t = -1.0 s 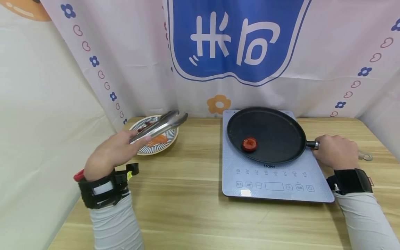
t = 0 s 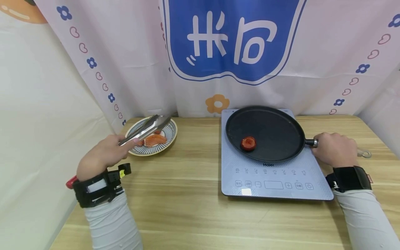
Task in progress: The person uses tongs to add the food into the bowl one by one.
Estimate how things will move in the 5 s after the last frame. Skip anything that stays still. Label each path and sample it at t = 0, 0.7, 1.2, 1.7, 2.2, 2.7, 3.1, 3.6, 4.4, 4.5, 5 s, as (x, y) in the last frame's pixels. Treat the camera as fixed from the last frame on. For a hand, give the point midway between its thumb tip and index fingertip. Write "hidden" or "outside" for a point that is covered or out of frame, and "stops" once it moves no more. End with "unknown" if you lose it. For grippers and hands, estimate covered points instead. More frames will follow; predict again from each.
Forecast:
metal tongs with red handle end: (126, 143) (124, 146) (126, 146) (130, 145) (133, 144) (134, 144) (135, 143) (136, 142) (139, 141) (140, 141) (144, 140)
left hand: (131, 145) (126, 150) (127, 152) (130, 152) (132, 151) (133, 151) (133, 151) (135, 150) (138, 148) (139, 149) (144, 145)

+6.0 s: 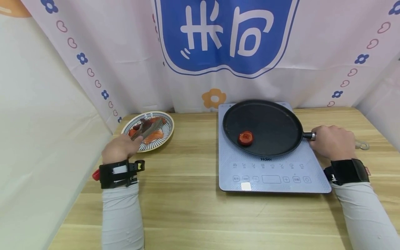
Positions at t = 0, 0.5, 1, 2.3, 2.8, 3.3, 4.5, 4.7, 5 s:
oblong reddish-brown meat piece: (157, 122) (157, 122) (157, 122) (154, 119) (154, 120) (150, 122) stops
left hand: (132, 145) (133, 146) (137, 144) (134, 138) (133, 137) (130, 140) stops

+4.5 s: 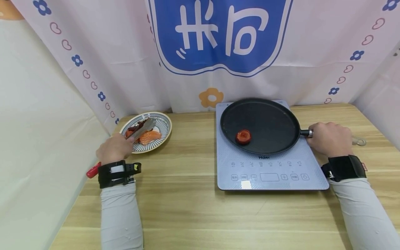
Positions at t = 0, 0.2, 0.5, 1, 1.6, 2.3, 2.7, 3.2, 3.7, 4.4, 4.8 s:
metal tongs with red handle end: (129, 140) (129, 140) (129, 138) (128, 138) (129, 137) (134, 133) (138, 131) (142, 130) (144, 129) (147, 129) (148, 130)
oblong reddish-brown meat piece: (146, 124) (146, 124) (146, 123) (147, 123) (149, 122) (157, 117) (163, 115) (167, 113) (170, 113) (175, 112) (177, 114)
left hand: (126, 144) (126, 145) (126, 143) (127, 143) (127, 140) (133, 137) (138, 136) (141, 134) (143, 134) (146, 133) (147, 134)

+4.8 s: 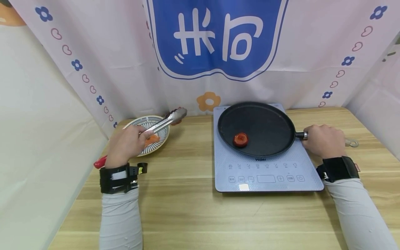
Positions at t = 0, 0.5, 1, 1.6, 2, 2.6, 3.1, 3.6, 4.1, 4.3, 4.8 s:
metal tongs with red handle end: (146, 133) (148, 133) (151, 134) (154, 136) (157, 136) (160, 137) (161, 136) (164, 136) (166, 137) stops
oblong reddish-brown meat piece: (176, 117) (178, 118) (183, 119) (187, 123) (189, 125) (193, 126) (195, 125) (198, 125) (200, 126) (201, 126) (203, 126)
left hand: (146, 137) (148, 137) (150, 138) (152, 141) (154, 142) (157, 142) (158, 141) (160, 141) (162, 141) stops

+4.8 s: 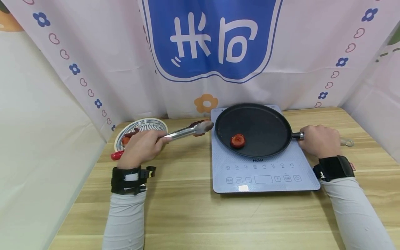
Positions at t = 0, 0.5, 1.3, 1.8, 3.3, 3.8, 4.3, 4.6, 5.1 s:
metal tongs with red handle end: (167, 138) (170, 137) (173, 138) (174, 137) (178, 135) (179, 136) (182, 136) (183, 136) (186, 135)
oblong reddish-brown meat piece: (201, 128) (203, 128) (207, 130) (208, 129) (213, 126) (215, 126) (217, 126) (218, 127) (222, 125)
left hand: (163, 143) (166, 143) (170, 144) (170, 143) (174, 140) (175, 141) (178, 141) (179, 141) (182, 140)

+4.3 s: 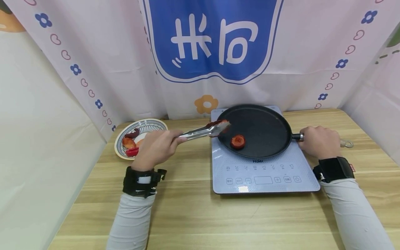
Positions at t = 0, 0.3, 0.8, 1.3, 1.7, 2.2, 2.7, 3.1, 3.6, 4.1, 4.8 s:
metal tongs with red handle end: (182, 136) (184, 136) (187, 136) (191, 136) (195, 137) (199, 138) (202, 140) (202, 141) (202, 140) (200, 140) (198, 137)
oblong reddish-brown meat piece: (217, 127) (219, 127) (222, 126) (226, 125) (228, 125) (229, 124) (231, 128) stops
left hand: (179, 141) (180, 141) (182, 140) (188, 139) (191, 141) (195, 141) (198, 143) (198, 144) (198, 145) (196, 143) (194, 139)

